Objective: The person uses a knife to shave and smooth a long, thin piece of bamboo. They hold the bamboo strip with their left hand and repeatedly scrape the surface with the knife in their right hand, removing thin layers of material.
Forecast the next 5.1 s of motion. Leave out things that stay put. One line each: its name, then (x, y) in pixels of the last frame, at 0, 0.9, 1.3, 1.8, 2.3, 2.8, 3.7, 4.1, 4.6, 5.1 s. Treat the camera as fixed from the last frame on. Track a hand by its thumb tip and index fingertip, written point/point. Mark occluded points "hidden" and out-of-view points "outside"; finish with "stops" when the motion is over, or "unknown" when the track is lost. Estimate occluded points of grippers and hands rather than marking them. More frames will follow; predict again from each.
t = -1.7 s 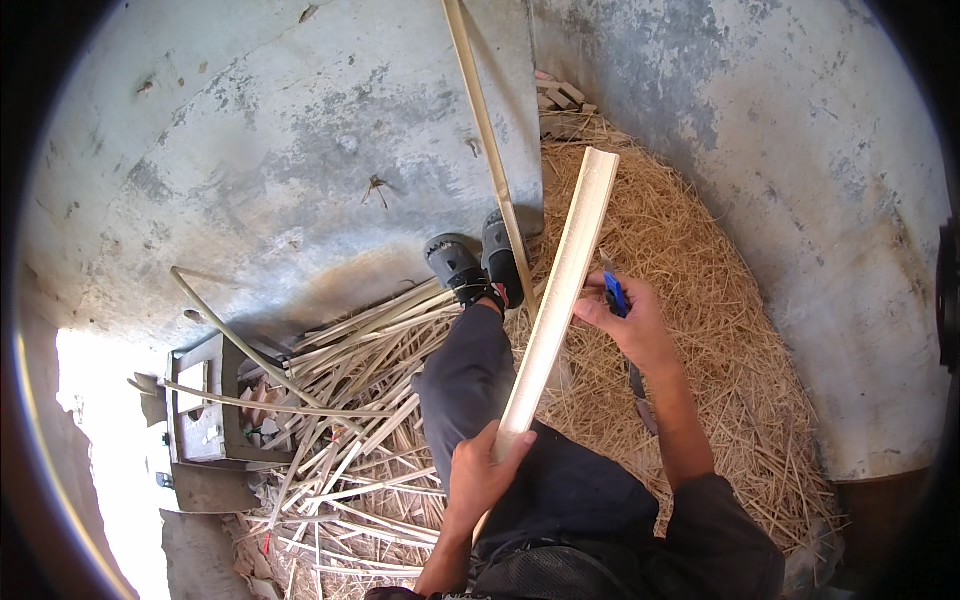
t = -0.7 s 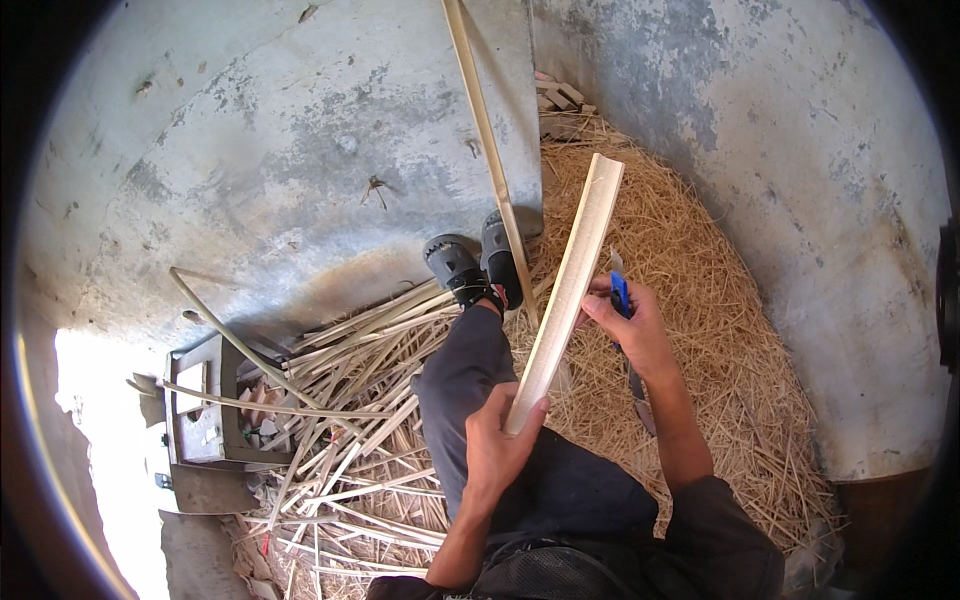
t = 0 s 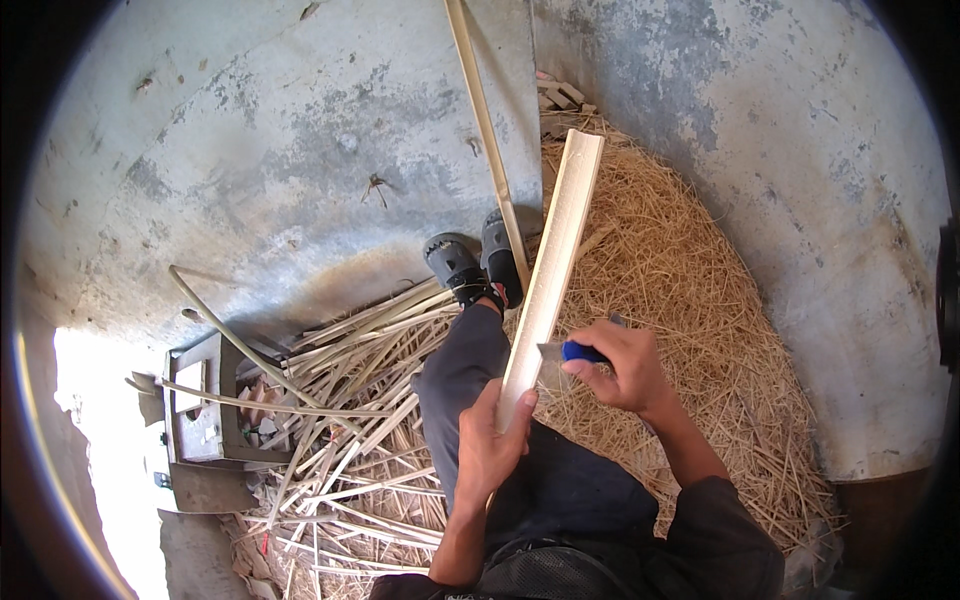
long split bamboo strip: (540, 312) (543, 310) (541, 348) (537, 406) (515, 325) (542, 313) (536, 331) (535, 368) (543, 395) (519, 364)
blue-handled knife: (579, 352) (560, 371) (593, 317) (675, 219) (630, 295) (548, 384) (544, 388) (584, 331) (641, 244) (626, 311)
left hand: (533, 393)/(527, 393) (533, 395)/(523, 399) (531, 421)/(520, 430) (517, 471)/(506, 480) (494, 403)/(505, 432) (523, 406)/(526, 414) (523, 411)/(519, 416) (519, 435)/(511, 447) (518, 462)/(509, 470) (505, 429)/(499, 437)
right hand: (562, 367)/(571, 340) (549, 386)/(562, 362) (576, 329)/(590, 310) (658, 214)/(662, 214) (614, 302)/(619, 288) (542, 402)/(549, 374) (541, 400)/(548, 373) (571, 344)/(586, 322) (626, 244)/(632, 236) (607, 316)/(612, 300)

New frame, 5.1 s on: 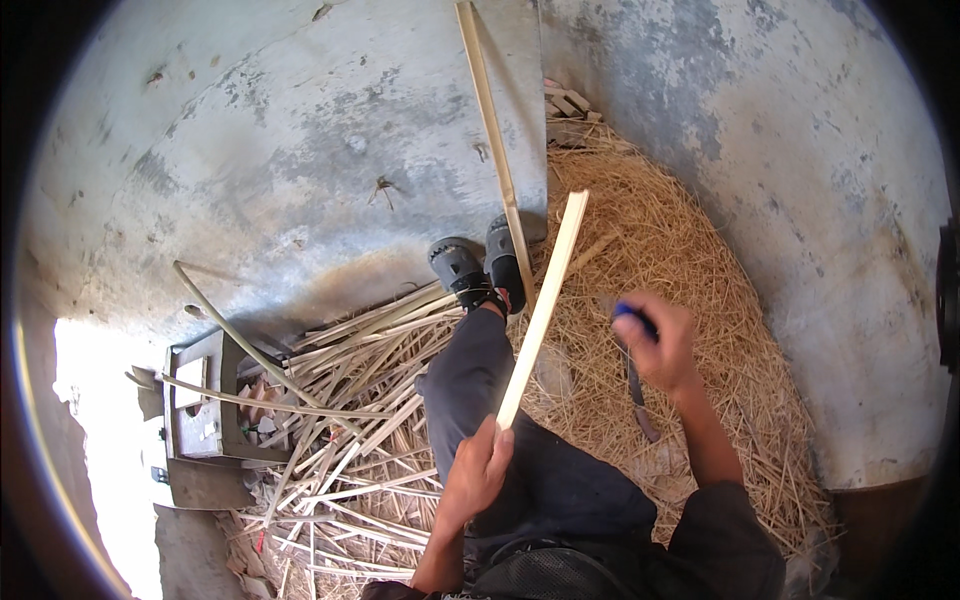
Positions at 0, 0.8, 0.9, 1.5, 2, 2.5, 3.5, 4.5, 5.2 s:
long split bamboo strip: (523, 367) (547, 335) (547, 339) (509, 395) (262, 517) (224, 323) (526, 314) (609, 203) (641, 192)
blue-handled knife: (630, 316) (564, 376) (575, 362) (666, 286) (677, 310) (600, 347) (742, 259) (719, 257) (576, 371)
left hand: (509, 431)/(501, 439) (531, 424)/(512, 426) (529, 430)/(510, 432) (493, 464)/(475, 463) (145, 517)/(144, 511) (147, 579)/(139, 552) (524, 464)/(523, 422) (493, 395)/(507, 394) (582, 396)/(550, 370)
right hand: (612, 321)/(616, 305) (557, 389)/(570, 365) (570, 367)/(583, 344) (654, 297)/(668, 290) (665, 322)/(681, 319) (571, 351)/(561, 317) (749, 224)/(731, 220) (735, 233)/(713, 223) (565, 391)/(577, 356)

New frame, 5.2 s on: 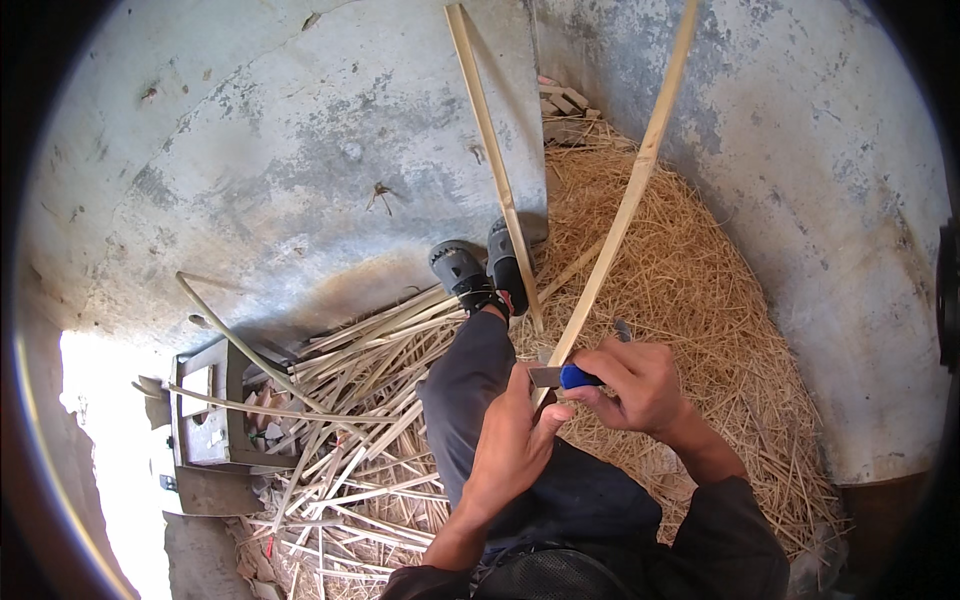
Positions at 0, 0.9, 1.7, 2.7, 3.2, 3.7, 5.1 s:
long split bamboo strip: (634, 192) (607, 186) (576, 235) (590, 248) (587, 257) (582, 253) (547, 332)
blue-handled knife: (573, 376) (571, 369) (603, 299) (596, 310) (596, 316) (591, 314) (637, 428)
left hand: (579, 402)/(548, 375) (550, 387)/(546, 386) (525, 416)/(523, 423) (530, 431)/(526, 432) (515, 442)/(515, 445) (523, 438)/(534, 454) (436, 469)/(429, 481)
right hand: (562, 396)/(573, 361) (565, 385)/(579, 355) (588, 309)/(605, 291) (576, 323)/(596, 304) (578, 327)/(599, 309) (571, 329)/(587, 311) (625, 282)/(593, 276)

